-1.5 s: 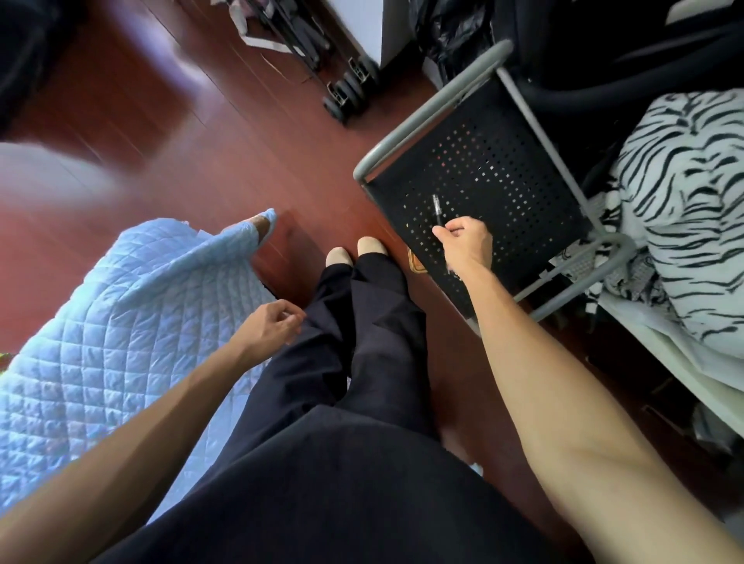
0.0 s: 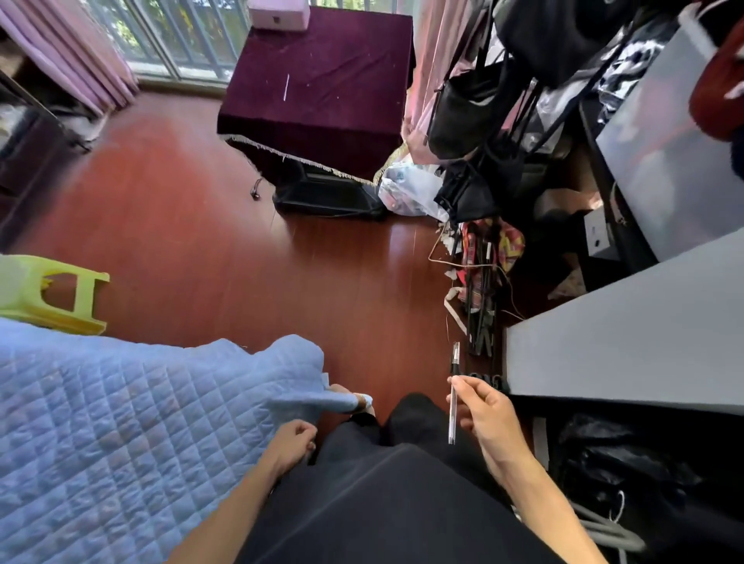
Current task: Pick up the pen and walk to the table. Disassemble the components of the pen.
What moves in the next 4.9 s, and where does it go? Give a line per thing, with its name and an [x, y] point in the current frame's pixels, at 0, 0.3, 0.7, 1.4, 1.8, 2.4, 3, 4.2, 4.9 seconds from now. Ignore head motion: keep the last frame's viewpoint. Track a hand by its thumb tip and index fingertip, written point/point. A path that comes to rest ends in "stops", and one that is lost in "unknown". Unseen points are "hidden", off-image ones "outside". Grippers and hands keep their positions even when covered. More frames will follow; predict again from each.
clear pen barrel with black grip: [453, 398] [449, 307] [427, 212] [353, 118] [347, 81] [317, 37] [304, 38] [308, 65] [305, 66]
clear pen cap with black clip: [456, 354] [448, 271] [417, 185] [347, 99] [345, 67] [321, 27] [311, 33] [313, 67] [312, 68]
left hand: [306, 441]/[310, 446] [327, 338]/[333, 342] [315, 334]/[323, 334] [270, 210]/[277, 211] [263, 154]/[267, 155] [224, 121]/[229, 122] [260, 85]/[263, 85] [307, 71]/[315, 75] [306, 68]/[313, 74]
right hand: [452, 381]/[444, 386] [447, 296]/[440, 301] [422, 210]/[416, 210] [354, 119]/[348, 120] [348, 84]/[345, 85] [321, 42]/[317, 44] [309, 46]/[306, 46] [318, 69]/[317, 67] [311, 70]/[308, 73]

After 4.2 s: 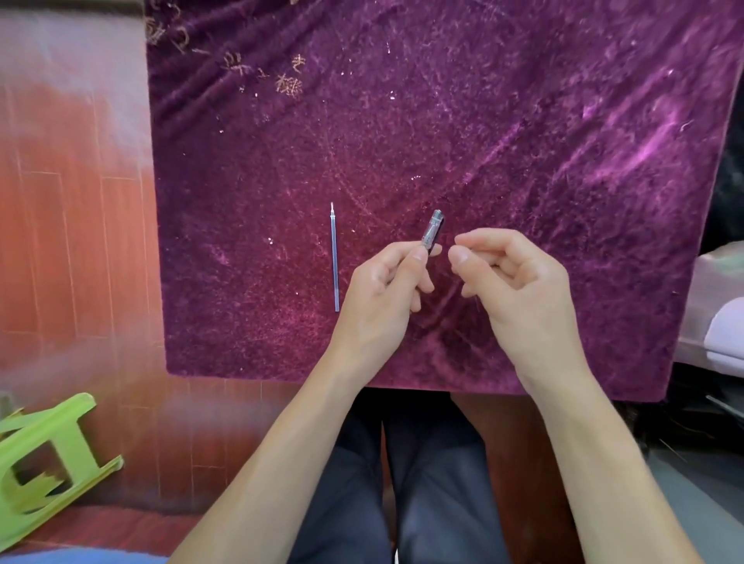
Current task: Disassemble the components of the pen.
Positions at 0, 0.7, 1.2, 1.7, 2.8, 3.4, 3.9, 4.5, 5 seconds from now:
clear pen barrel with black grip: [423, 249] [417, 260] [417, 270] [421, 269] [395, 231] [401, 232] [411, 245] [406, 253] [400, 290]
clear pen cap with black clip: [434, 226] [430, 226] [426, 236] [431, 236] [445, 121] stops
small metal pen nose cone: hidden hidden hidden hidden [396, 210] [404, 210] [419, 219] [411, 233] [410, 232]
left hand: [415, 251]/[439, 251] [414, 250]/[434, 261] [406, 261]/[429, 261] [409, 259]/[430, 253] [391, 232]/[412, 227] [399, 231]/[417, 229] [404, 244]/[418, 246] [399, 252]/[424, 254] [400, 253]/[416, 258]
right hand: [458, 257]/[456, 246] [426, 238]/[410, 236] [422, 248]/[403, 246] [431, 246]/[406, 247] [446, 109]/[451, 121] [473, 109]/[463, 132] [411, 220]/[407, 224] [412, 227]/[397, 234] [416, 229]/[407, 238]

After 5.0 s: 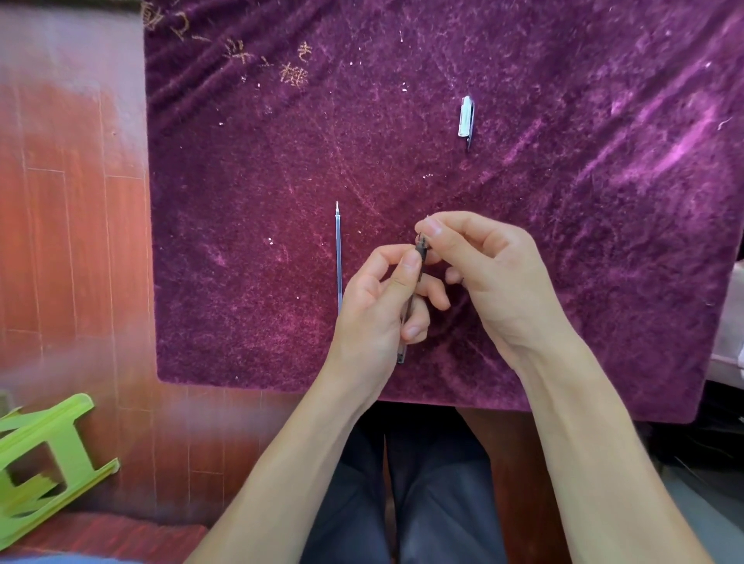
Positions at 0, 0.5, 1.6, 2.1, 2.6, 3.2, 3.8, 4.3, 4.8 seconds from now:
clear pen barrel with black grip: [410, 297] [419, 294] [418, 302] [407, 295] [393, 279] [372, 263] [371, 270] [405, 306] [424, 322]
small metal pen nose cone: [423, 233] [430, 232] [431, 234] [419, 227] [421, 169] [405, 122] stops
thin dark ink refill: hidden hidden hidden hidden [406, 207] [384, 199] [382, 207] [420, 238] [440, 256]
left hand: [412, 256]/[429, 261] [420, 251]/[433, 256] [421, 257]/[435, 263] [409, 252]/[423, 258] [393, 240]/[404, 247] [369, 232]/[382, 237] [368, 239]/[382, 246] [405, 267]/[419, 276] [426, 282]/[440, 291]
right hand: [429, 230]/[419, 239] [438, 228]/[422, 230] [436, 234]/[430, 238] [423, 227]/[418, 229] [428, 165]/[420, 163] [407, 120]/[406, 116] [429, 119]/[429, 107] [430, 242]/[417, 242] [443, 256]/[437, 262]

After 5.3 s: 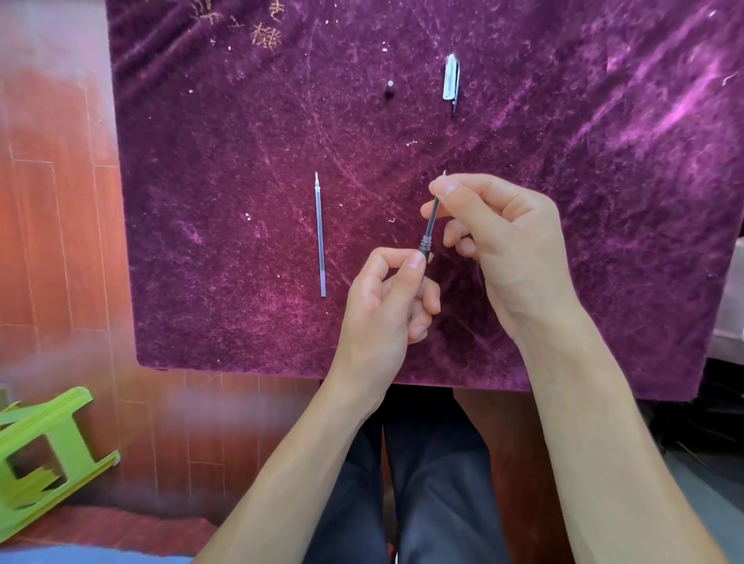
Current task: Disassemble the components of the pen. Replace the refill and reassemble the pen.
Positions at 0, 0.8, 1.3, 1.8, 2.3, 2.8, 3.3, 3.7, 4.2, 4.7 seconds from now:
clear pen barrel with black grip: [414, 297] [409, 292] [397, 279] [413, 279] [414, 278] [322, 274] [277, 281] [283, 286] [353, 274] [409, 283]
thin dark ink refill: [432, 220] [432, 175] [495, 199] [508, 229] [502, 234] stops
thin blue ink refill: [320, 235] [320, 235] [320, 235] [320, 235] [320, 235] [320, 235] [319, 230] [333, 235] [451, 187] [483, 198]
left hand: [415, 256]/[427, 269] [408, 268]/[421, 281] [401, 253]/[408, 267] [415, 247]/[422, 262] [416, 249]/[426, 263] [318, 253]/[332, 264] [273, 260]/[285, 272] [277, 259]/[292, 273] [350, 248]/[361, 264] [408, 259]/[417, 273]
right hand: [444, 185]/[433, 195] [455, 90]/[441, 108] [514, 127]/[506, 144] [518, 164]/[520, 180] [528, 145]/[531, 172] [324, 171]/[339, 185] [299, 176]/[322, 189] [317, 176]/[329, 186] [505, 135]/[484, 151] [542, 156]/[529, 166]

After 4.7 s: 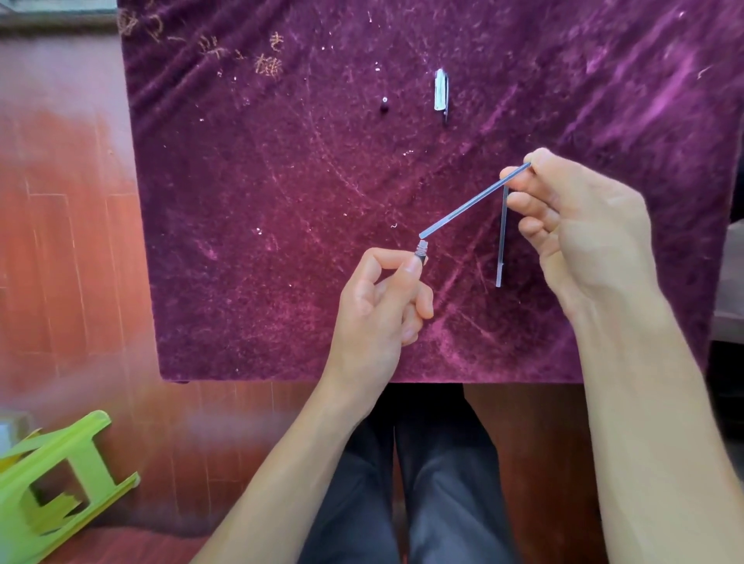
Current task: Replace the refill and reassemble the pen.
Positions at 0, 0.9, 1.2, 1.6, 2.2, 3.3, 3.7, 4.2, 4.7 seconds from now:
clear pen barrel with black grip: [414, 283] [422, 294] [417, 287] [413, 280] [402, 276] [362, 235] [346, 240] [355, 242] [388, 260]
small metal pen nose cone: [385, 102] [385, 102] [385, 102] [385, 102] [385, 102] [385, 102] [383, 101] [390, 162] [405, 189]
thin blue ink refill: [478, 199] [459, 189] [441, 201] [425, 220] [413, 213] [368, 176] [348, 179] [359, 183] [399, 205]
left hand: [412, 260]/[422, 273] [420, 275]/[428, 287] [414, 264]/[422, 279] [410, 257]/[420, 267] [402, 241]/[414, 253] [360, 206]/[372, 217] [342, 209]/[353, 220] [351, 211]/[363, 222] [385, 230]/[397, 239]
right hand: [530, 156]/[518, 167] [486, 131]/[472, 141] [462, 154]/[449, 161] [437, 178]/[429, 185] [422, 208]/[415, 210] [400, 92]/[406, 87] [385, 95]/[390, 96] [397, 159]/[388, 162] [414, 186]/[403, 186]

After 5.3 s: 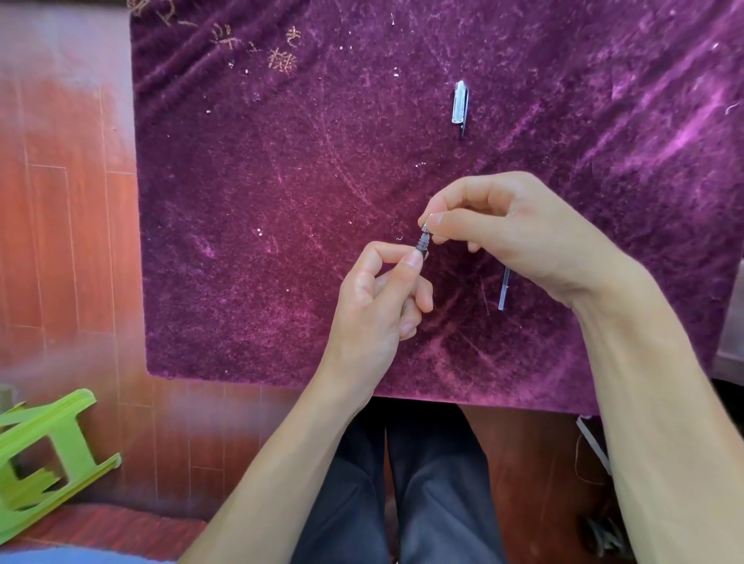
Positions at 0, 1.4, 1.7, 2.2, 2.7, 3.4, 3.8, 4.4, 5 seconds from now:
clear pen barrel with black grip: [412, 281] [411, 296] [404, 299] [398, 301] [398, 293] [399, 283] [399, 282] [401, 275] [390, 263]
small metal pen nose cone: [427, 227] [425, 242] [416, 247] [410, 244] [411, 241] [411, 236] [412, 232] [412, 230] [394, 216]
left hand: [413, 253]/[425, 266] [412, 264]/[428, 277] [403, 268]/[420, 279] [398, 266]/[415, 280] [398, 263]/[413, 275] [396, 268]/[407, 274] [400, 260]/[412, 277] [399, 260]/[409, 262] [390, 245]/[397, 250]
right hand: [432, 226]/[422, 232] [427, 243]/[407, 239] [411, 246]/[401, 247] [410, 246]/[394, 239] [418, 237]/[395, 240] [413, 238]/[402, 241] [421, 237]/[400, 236] [419, 235]/[405, 228] [475, 106]/[472, 98]

